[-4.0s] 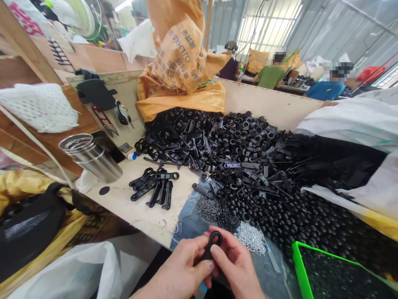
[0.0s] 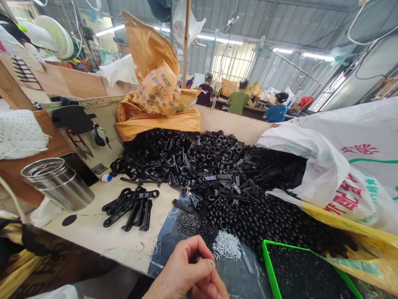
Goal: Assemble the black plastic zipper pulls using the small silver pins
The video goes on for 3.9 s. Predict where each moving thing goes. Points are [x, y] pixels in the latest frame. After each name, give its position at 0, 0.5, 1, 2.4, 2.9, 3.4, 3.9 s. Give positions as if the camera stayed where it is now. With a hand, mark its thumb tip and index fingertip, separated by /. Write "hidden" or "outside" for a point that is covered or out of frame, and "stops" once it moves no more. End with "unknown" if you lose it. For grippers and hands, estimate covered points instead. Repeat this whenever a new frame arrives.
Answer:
left hand: [213, 264]/[207, 261] [197, 261]/[196, 261] [194, 257]/[204, 254] [196, 257]/[207, 249] [203, 257]/[210, 249] [206, 258]/[210, 255] [207, 257]/[210, 256]

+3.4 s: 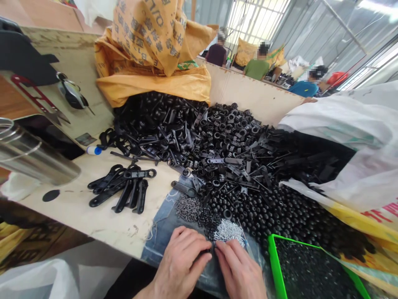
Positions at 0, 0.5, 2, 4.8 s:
black plastic ring-ended handle: [206, 250] [205, 251] [196, 257] hidden
left hand: [207, 251]/[213, 249] [209, 251]/[213, 250] [207, 252]/[208, 259] [146, 213]/[151, 209]
right hand: [221, 253]/[214, 247] [221, 254]/[218, 258] unknown

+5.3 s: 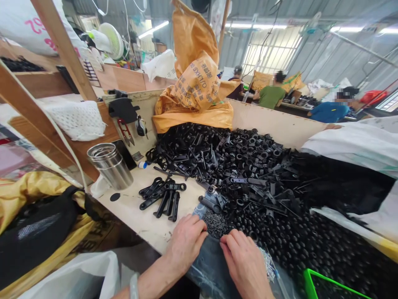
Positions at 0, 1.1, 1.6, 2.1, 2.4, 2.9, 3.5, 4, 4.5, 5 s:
left hand: [204, 230]/[207, 235] [203, 236]/[206, 243] [205, 237]/[209, 244] [211, 242]/[212, 247] [209, 241]/[210, 249] [206, 238]/[207, 248] [203, 238]/[203, 247] [207, 237]/[203, 248] [212, 242]/[210, 254] [215, 252]/[212, 263]
right hand: [224, 241]/[225, 248] [222, 247]/[220, 251] [217, 242]/[214, 248] [213, 241]/[212, 251] [213, 241]/[212, 251] [212, 241]/[210, 248] [224, 248]/[221, 249] [217, 245]/[217, 251] [216, 248]/[213, 252] [218, 257]/[213, 261]

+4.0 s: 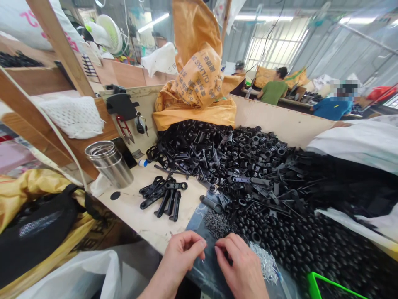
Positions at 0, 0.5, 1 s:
left hand: [208, 238]/[205, 249] [214, 244]/[212, 256] [217, 254]/[214, 265]
right hand: [219, 246]/[219, 252] [218, 250]/[215, 254] [220, 260]/[215, 263]

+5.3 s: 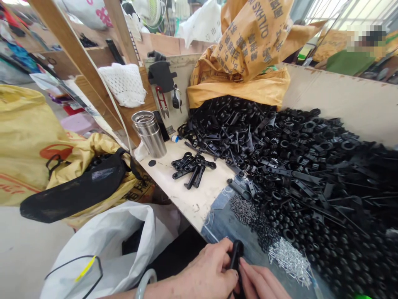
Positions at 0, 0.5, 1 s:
left hand: [233, 281]/[240, 268] [232, 280]/[239, 266] [226, 273]/[236, 266]

